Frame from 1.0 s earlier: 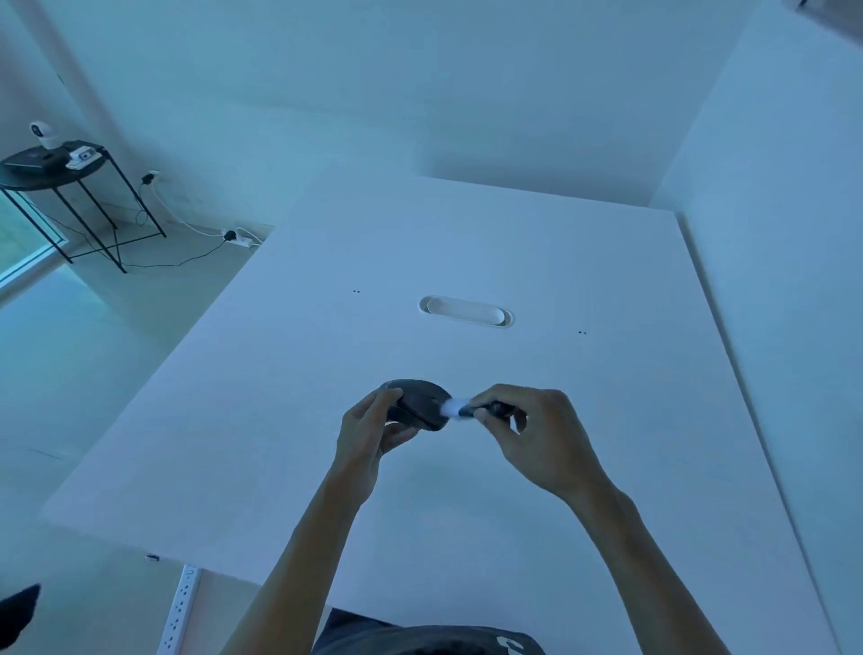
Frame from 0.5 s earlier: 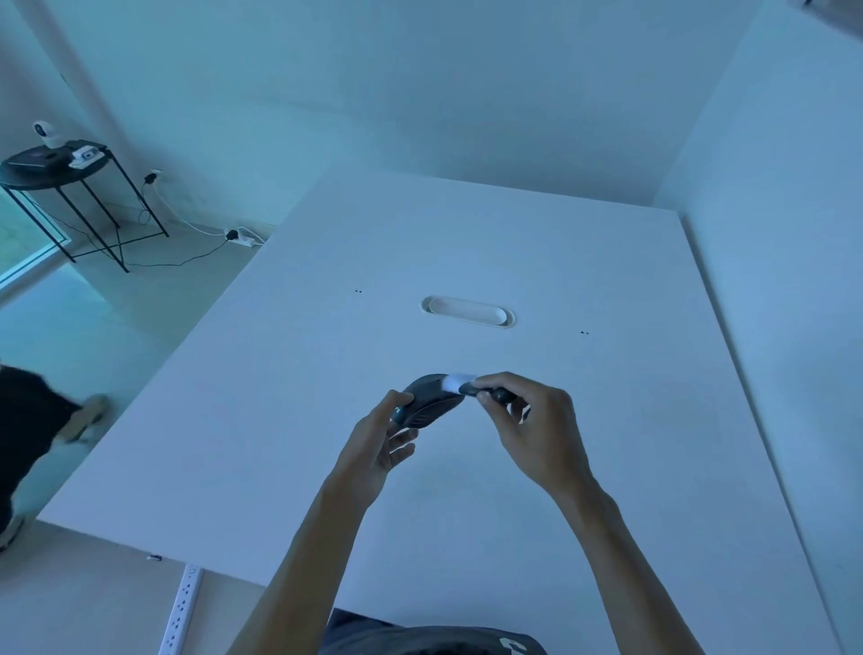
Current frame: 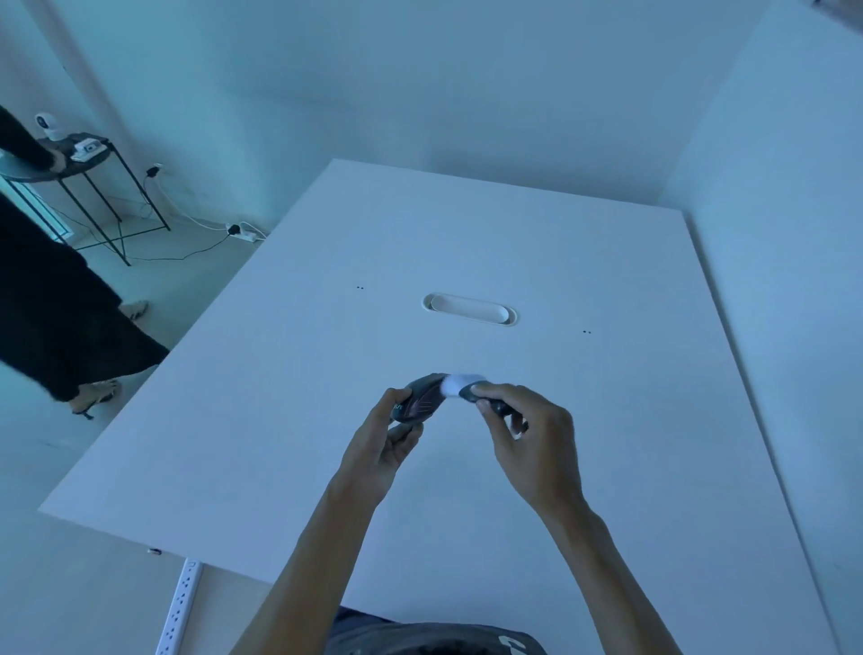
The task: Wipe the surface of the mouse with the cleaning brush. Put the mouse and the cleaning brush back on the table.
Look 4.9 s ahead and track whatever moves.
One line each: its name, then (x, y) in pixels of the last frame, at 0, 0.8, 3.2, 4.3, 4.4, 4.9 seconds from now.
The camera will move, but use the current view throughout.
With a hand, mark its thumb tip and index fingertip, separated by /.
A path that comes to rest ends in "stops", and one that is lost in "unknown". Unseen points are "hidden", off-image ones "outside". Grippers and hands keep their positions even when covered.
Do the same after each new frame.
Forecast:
black computer mouse: (421, 400) (419, 397) (428, 400) (386, 418) (383, 420) (370, 443)
black cleaning brush with white bristles: (476, 393) (470, 400) (478, 402) (432, 402) (434, 402) (436, 442)
left hand: (413, 396)/(418, 401) (409, 394)/(411, 399) (424, 404)/(434, 415) (380, 445)/(371, 419) (373, 447)/(366, 421) (368, 466)/(353, 451)
right hand: (485, 404)/(475, 393) (477, 409)/(468, 401) (495, 387)/(485, 414) (445, 384)/(444, 407) (445, 385)/(446, 409) (441, 447)/(434, 441)

